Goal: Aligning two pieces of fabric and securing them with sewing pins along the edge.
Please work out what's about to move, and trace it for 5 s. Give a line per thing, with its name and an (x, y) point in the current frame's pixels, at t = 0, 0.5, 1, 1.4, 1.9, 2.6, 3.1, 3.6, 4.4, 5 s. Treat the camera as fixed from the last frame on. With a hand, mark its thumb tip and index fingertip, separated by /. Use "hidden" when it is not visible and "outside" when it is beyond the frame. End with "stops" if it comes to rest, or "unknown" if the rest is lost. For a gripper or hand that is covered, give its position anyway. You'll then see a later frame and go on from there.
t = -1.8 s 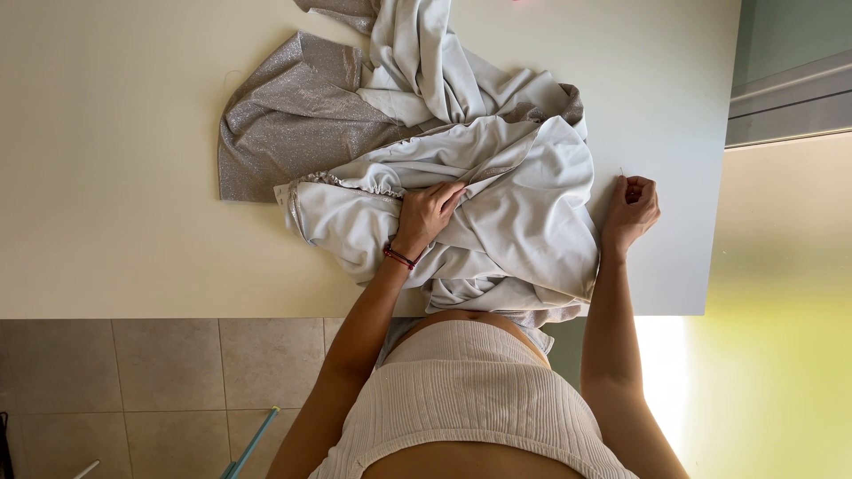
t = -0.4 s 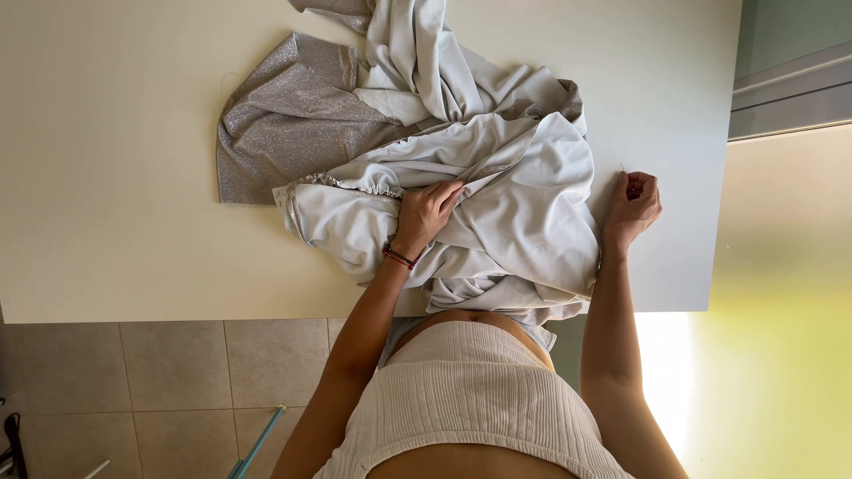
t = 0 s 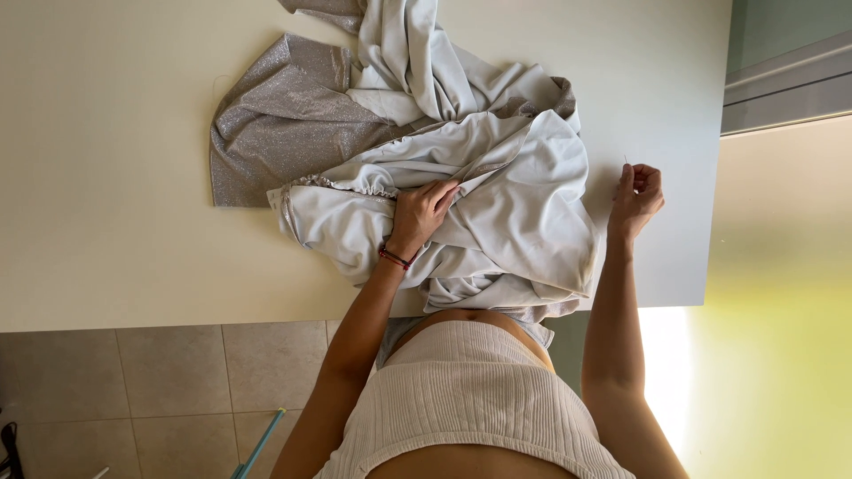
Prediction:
pale grey and glittery taupe fabric garment: (426, 170) (427, 162) (443, 163) (438, 159) (422, 166) (412, 163) (406, 166) (450, 166) (464, 157) (473, 156)
left hand: (456, 190)/(463, 185) (431, 165)/(435, 159) (431, 169)/(432, 161) (448, 189)/(455, 182) (437, 166)/(444, 165) (447, 192)/(449, 184) (385, 238)/(380, 219) (454, 202)/(458, 198) (390, 143)/(398, 117) (268, 124)/(272, 117)
right hand: (625, 170)/(627, 172) (504, 173)/(514, 174) (528, 304)/(540, 286) (504, 157)/(500, 119) (494, 151)/(492, 145) (450, 202)/(451, 185) (500, 286)/(495, 286) (767, 274)/(759, 282) (550, 203)/(556, 202) (839, 230)/(843, 245)

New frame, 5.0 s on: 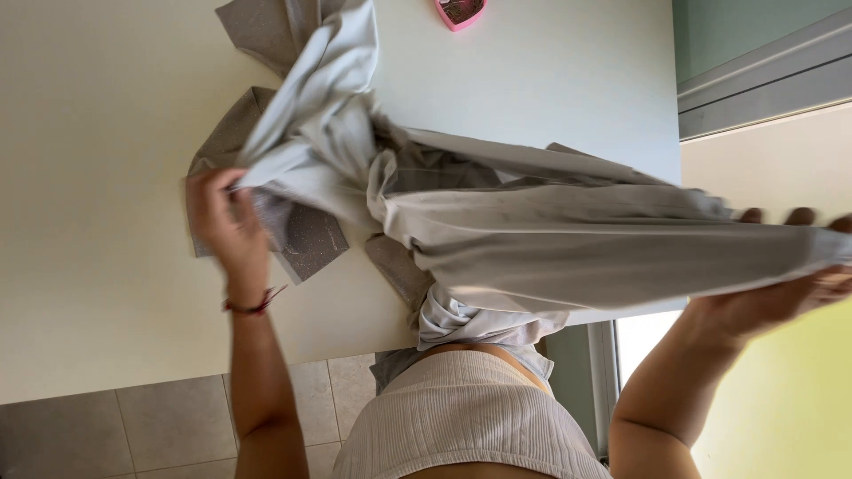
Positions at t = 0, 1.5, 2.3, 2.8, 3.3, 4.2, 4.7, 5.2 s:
pale grey and glittery taupe fabric garment: (439, 193) (458, 192) (487, 177) (469, 181) (457, 188) (470, 156) (464, 163) (444, 189)
loose white thread: hidden (451, 147) (412, 9) stops
left hand: (238, 180)/(240, 174) (399, 129)/(403, 144) (386, 188)/(374, 179) (297, 170)/(286, 160) (326, 203)/(319, 202) (378, 127)/(378, 104) (500, 224)/(503, 215) (505, 330)/(505, 324)
right hand: (799, 230)/(806, 243) (530, 269)/(518, 266) (613, 310)/(589, 298) (693, 306)/(700, 286) (551, 195)/(571, 182) (562, 177)/(571, 163) (555, 222)/(554, 215) (497, 321)/(501, 316)

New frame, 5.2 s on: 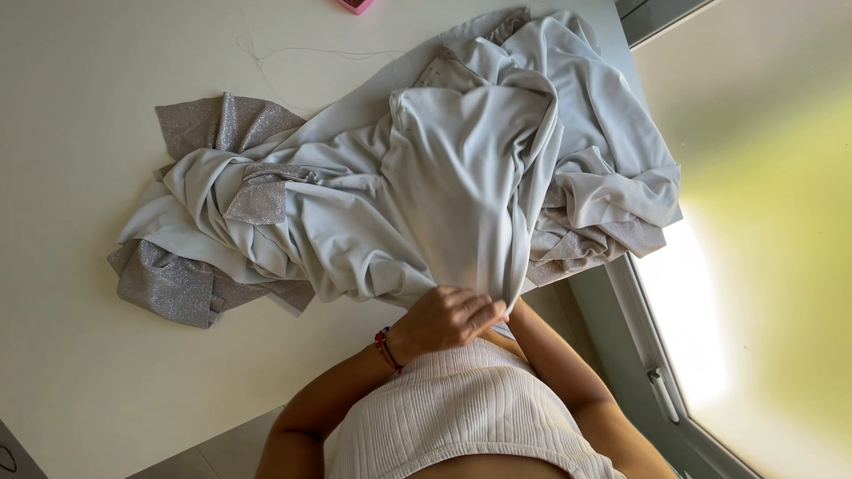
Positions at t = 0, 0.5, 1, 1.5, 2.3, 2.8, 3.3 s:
left hand: (499, 314)/(498, 309) (510, 363)/(509, 363) (506, 354)/(506, 358) (340, 100)/(345, 125) (411, 196)/(404, 175) (332, 156)/(340, 162) (361, 163)/(362, 144)
right hand: (502, 292)/(504, 286) (514, 280)/(515, 273) (537, 243)/(535, 236) (565, 219)/(560, 213) (514, 138)/(521, 121) (515, 151)/(511, 108) (498, 165)/(520, 99)

